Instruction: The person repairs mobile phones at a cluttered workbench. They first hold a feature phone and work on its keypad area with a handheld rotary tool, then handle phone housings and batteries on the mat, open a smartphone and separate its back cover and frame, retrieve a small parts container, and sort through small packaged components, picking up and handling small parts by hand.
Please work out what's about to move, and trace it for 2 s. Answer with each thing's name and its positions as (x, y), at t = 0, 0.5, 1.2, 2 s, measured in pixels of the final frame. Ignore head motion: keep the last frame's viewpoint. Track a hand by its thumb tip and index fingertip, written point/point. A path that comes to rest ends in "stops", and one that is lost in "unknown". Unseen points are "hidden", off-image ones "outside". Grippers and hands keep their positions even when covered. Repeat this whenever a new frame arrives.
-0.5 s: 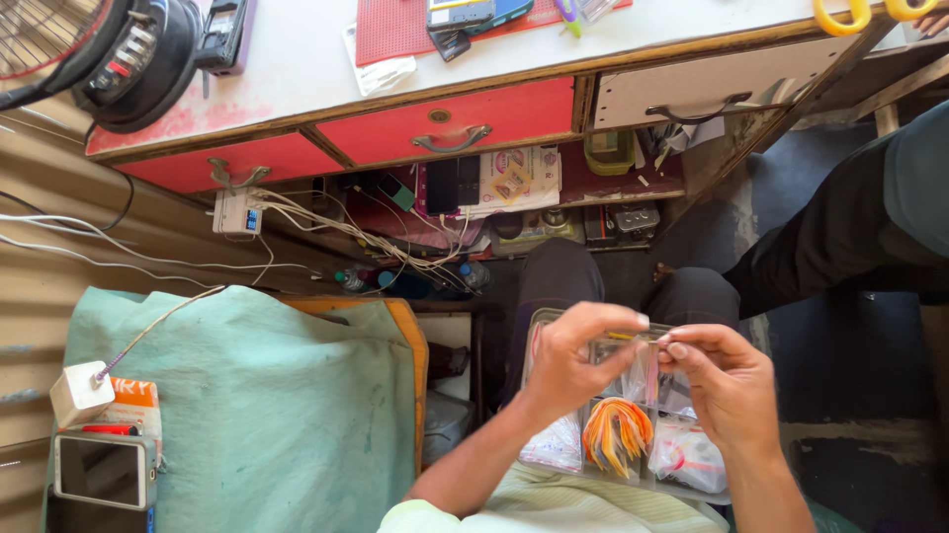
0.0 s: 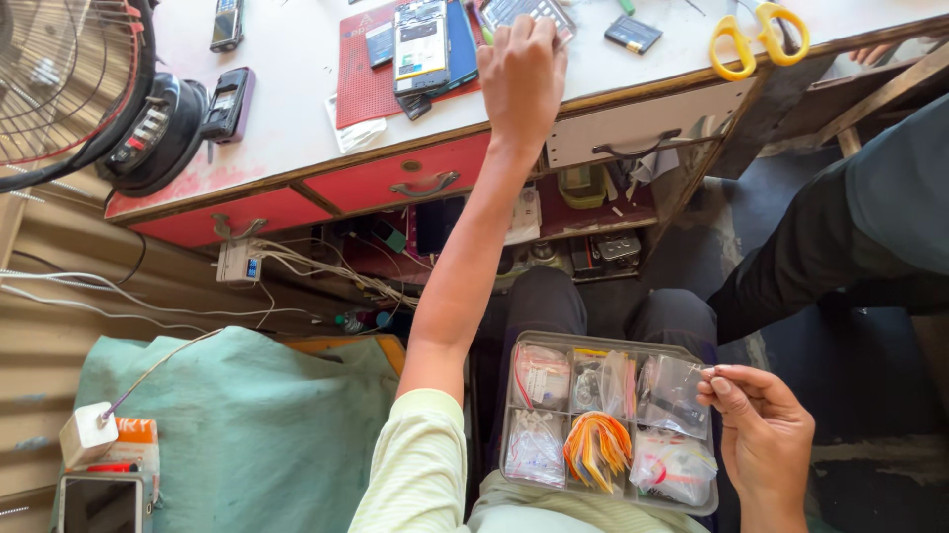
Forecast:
flat clear plastic parts case: (528, 18) (558, 78) (602, 371) (591, 377)
left hand: (562, 45)/(548, 31) (561, 154)/(563, 141) (535, 378)/(536, 369) (542, 383)/(539, 369)
right hand: (723, 381)/(724, 366) (724, 379)/(728, 365) (661, 404)/(675, 400) (660, 416)/(653, 396)

